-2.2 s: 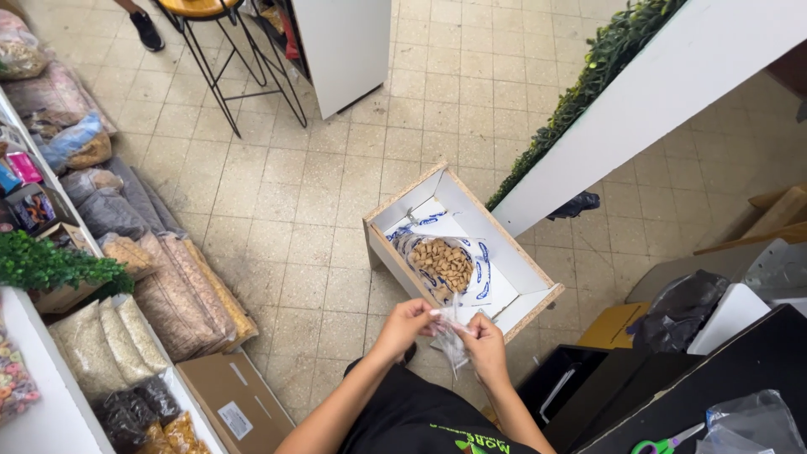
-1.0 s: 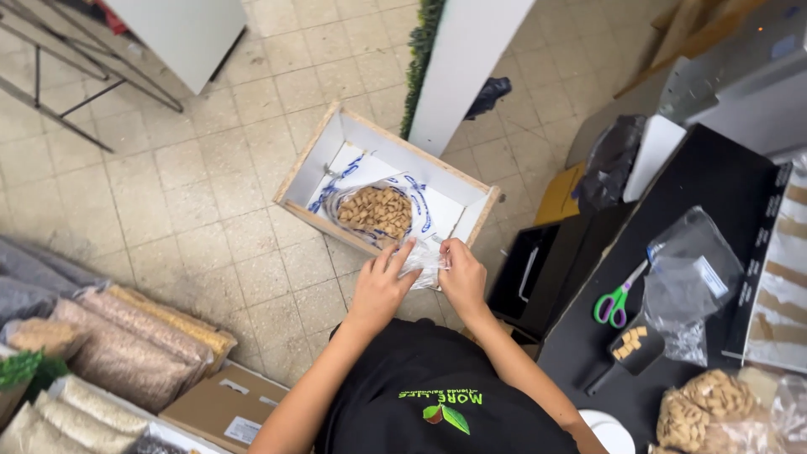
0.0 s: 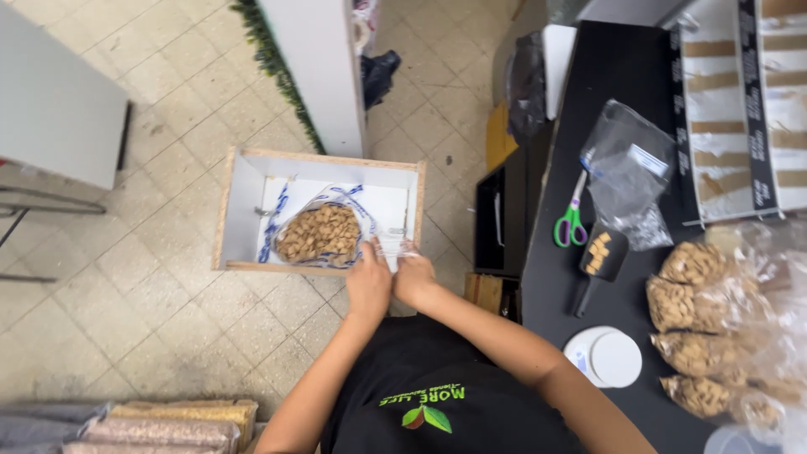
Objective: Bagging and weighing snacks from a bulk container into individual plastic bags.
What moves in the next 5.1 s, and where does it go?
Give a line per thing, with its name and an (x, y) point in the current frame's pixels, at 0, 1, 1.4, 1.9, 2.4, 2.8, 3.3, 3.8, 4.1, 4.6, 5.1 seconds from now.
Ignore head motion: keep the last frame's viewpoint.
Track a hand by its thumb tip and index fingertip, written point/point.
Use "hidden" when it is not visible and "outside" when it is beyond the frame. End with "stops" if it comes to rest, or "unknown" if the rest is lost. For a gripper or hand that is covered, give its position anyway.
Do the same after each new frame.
small clear plastic bag: (392, 247) (381, 248) (372, 241) (343, 244) (320, 266) (315, 289) (322, 277) (330, 284) (329, 287) (313, 282) (314, 270)
black plastic scoop: (599, 262) (601, 250) (443, 243) (371, 243) (363, 200) (327, 212) (303, 205) (310, 222) (319, 230) (313, 231) (337, 212)
left hand: (376, 261)/(372, 240) (352, 257)/(359, 249) (355, 252)/(357, 230) (345, 262)/(342, 234) (304, 282)/(307, 263) (290, 283)/(292, 279) (298, 244)/(306, 270) (300, 264)/(310, 276) (297, 264)/(306, 275) (289, 256)/(294, 273) (299, 273)/(293, 264)
right hand: (387, 273)/(388, 260) (582, 279)/(601, 278) (477, 268)/(478, 249) (416, 244)/(410, 240) (410, 227)/(409, 204) (351, 219)/(358, 213) (325, 221)/(318, 200) (326, 231)/(337, 224) (332, 234)/(343, 239) (329, 235)/(340, 240) (358, 210)/(370, 215)

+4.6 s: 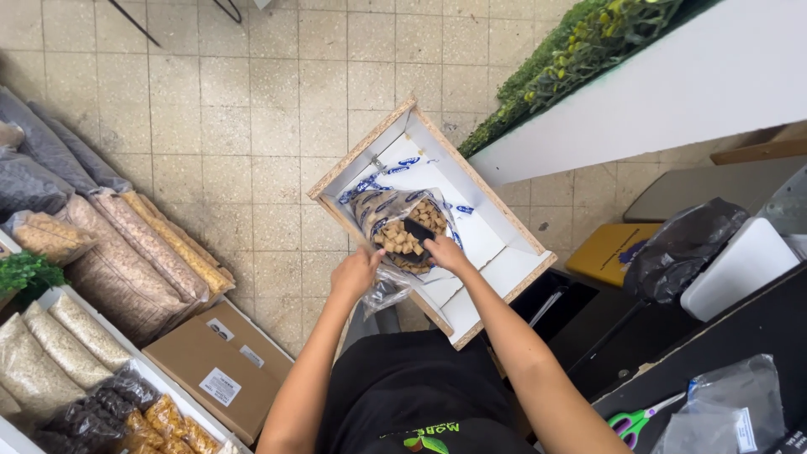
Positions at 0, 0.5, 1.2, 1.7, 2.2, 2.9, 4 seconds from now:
small clear plastic bag: (383, 290) (406, 307) (430, 241) (419, 235) (421, 236) (415, 244) (395, 256)
black plastic scoop: (414, 236) (452, 243) (489, 255) (469, 258) (467, 259) (473, 260) (474, 261)
left hand: (384, 252)/(372, 263) (391, 296)/(393, 287) (421, 252)/(428, 225) (421, 264)/(431, 231) (424, 265)/(433, 231) (406, 267)/(416, 234) (375, 270)/(386, 245)
right hand: (421, 244)/(424, 253) (466, 252)/(472, 263) (510, 268)/(519, 282) (487, 259)/(498, 275) (487, 263)/(501, 266) (497, 267)/(504, 275) (489, 276)/(492, 260)

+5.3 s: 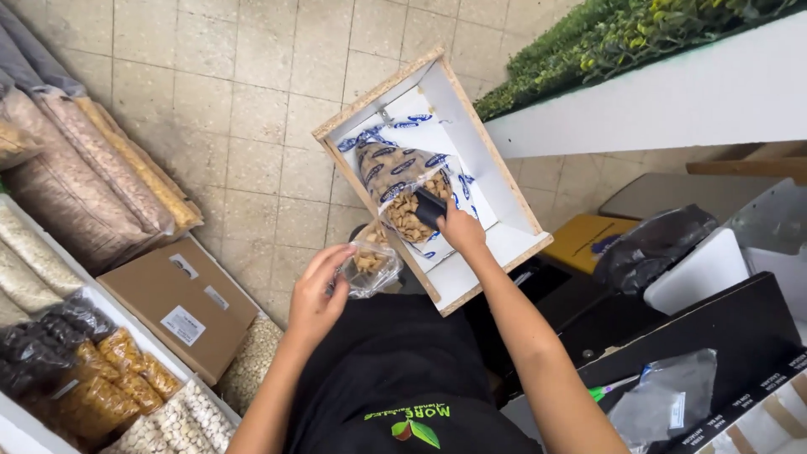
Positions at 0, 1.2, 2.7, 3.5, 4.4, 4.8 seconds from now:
small clear plastic bag: (372, 262) (372, 256) (435, 218) (451, 234) (440, 245) (517, 380)
black plastic scoop: (429, 208) (418, 204) (505, 224) (483, 245) (413, 193) (413, 193)
left hand: (341, 277)/(355, 251) (344, 275)/(359, 248) (424, 241)/(447, 201) (444, 239)/(473, 204) (427, 265)/(442, 238) (502, 413)/(532, 397)
right hand: (436, 219)/(446, 203) (425, 213)/(434, 202) (539, 244)/(536, 248) (525, 255)/(530, 248) (442, 288)/(468, 243) (501, 377)/(516, 345)

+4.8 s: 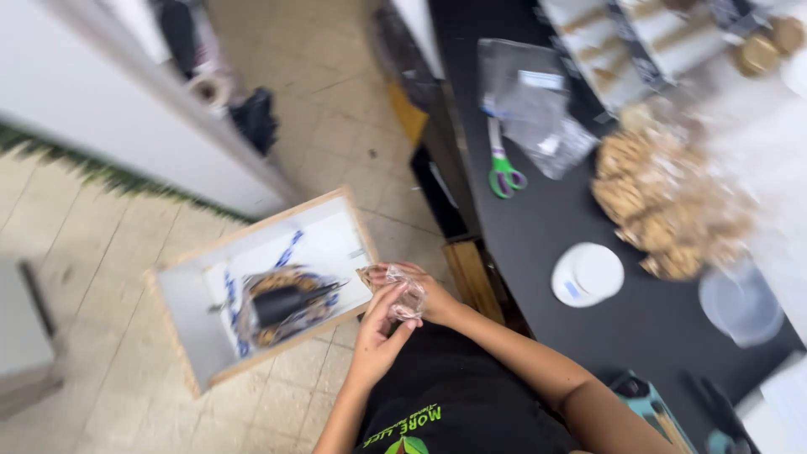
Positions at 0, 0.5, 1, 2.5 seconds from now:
small clear plastic bag: (396, 293) (588, 292) (643, 281) (629, 273)
left hand: (413, 319)/(408, 287) (503, 333)/(519, 320) (515, 336)/(525, 321) (508, 334)/(517, 322)
right hand: (392, 305)/(374, 280) (602, 286)/(594, 281) (634, 291)/(670, 274) (625, 302)/(639, 296)

